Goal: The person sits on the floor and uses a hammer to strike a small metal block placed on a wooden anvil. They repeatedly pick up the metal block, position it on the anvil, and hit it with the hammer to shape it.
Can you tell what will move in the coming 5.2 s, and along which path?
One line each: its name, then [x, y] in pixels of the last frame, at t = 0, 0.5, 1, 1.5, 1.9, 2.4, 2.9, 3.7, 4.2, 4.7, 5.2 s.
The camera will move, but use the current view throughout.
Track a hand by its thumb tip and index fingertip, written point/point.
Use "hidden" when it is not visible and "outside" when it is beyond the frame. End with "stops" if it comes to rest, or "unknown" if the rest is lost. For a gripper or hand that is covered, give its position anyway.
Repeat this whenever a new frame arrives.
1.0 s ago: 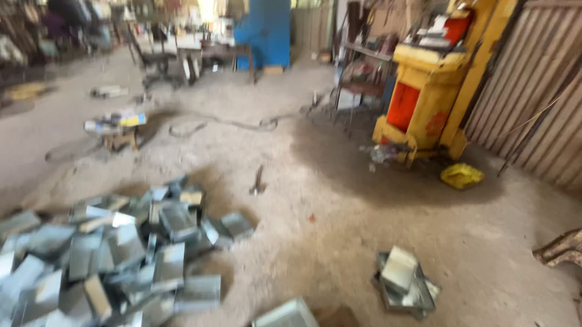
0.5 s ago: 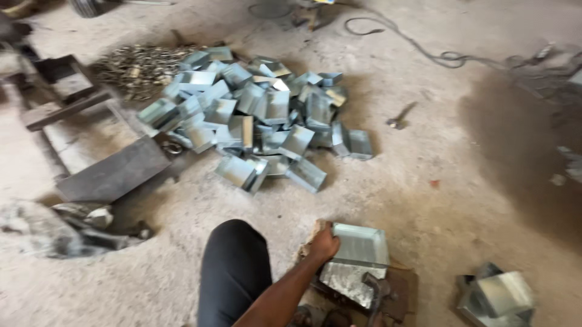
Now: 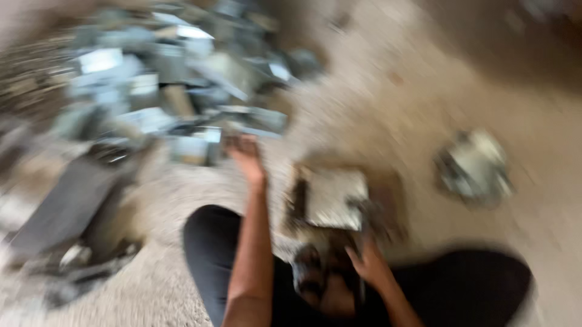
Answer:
ball-peen hammer: [364, 232] [358, 253] [358, 253] [358, 253] [353, 247] [363, 243] [361, 212] [393, 208] [359, 209] [366, 200] [328, 196]
galvanized sheet-metal tray: [478, 156] [478, 156] [478, 156] [380, 169] [325, 208] [311, 211] [297, 216] [291, 202] [293, 206] [322, 195] [323, 193]
left hand: [249, 138]/[229, 135] [335, 196]/[328, 182] [333, 203]/[327, 195] [318, 200]/[313, 193] [305, 190]/[294, 185] [299, 200]/[296, 180] [305, 201]/[322, 189] [313, 197]/[314, 191] [315, 198]/[315, 191] [311, 207]/[302, 190] [315, 206]/[306, 190]
right hand: [347, 243]/[365, 221] [413, 192]/[430, 183] [435, 204]/[445, 200] [383, 179]/[389, 168] [343, 240]/[347, 227] [357, 244]/[360, 237] [345, 226]/[359, 203] [367, 233]/[391, 212] [343, 224]/[354, 198] [335, 231]/[352, 200] [305, 220]/[309, 193]

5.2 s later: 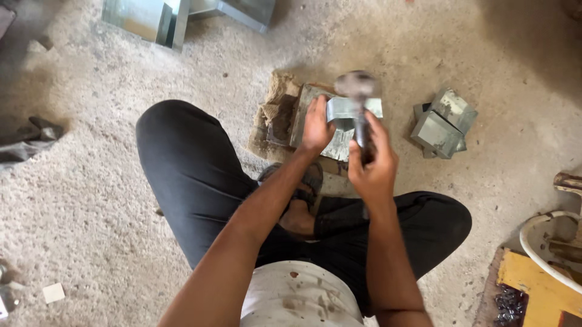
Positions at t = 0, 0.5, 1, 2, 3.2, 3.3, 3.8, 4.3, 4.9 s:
ball-peen hammer: [360, 116] [370, 117] [428, 140] [346, 154] [390, 140] [407, 146] [365, 154] [373, 158] [396, 134]
galvanized sheet-metal tray: [353, 111] [338, 115] [332, 116] [302, 123] [321, 125] [322, 127] [314, 121] [353, 85] [361, 107]
left hand: [330, 121]/[327, 101] [316, 114]/[322, 90] [307, 110]/[320, 90] [289, 112]/[288, 86] [302, 113]/[313, 82] [302, 113]/[312, 82] [318, 99]/[316, 78] [333, 114]/[332, 104] [342, 120]/[336, 107]
right hand: [350, 141]/[366, 112] [364, 140]/[381, 114] [411, 165]/[439, 152] [347, 170]/[359, 152] [395, 166]/[406, 150] [404, 166]/[418, 152] [365, 159]/[374, 151] [373, 164]/[384, 154] [388, 158]/[397, 139]

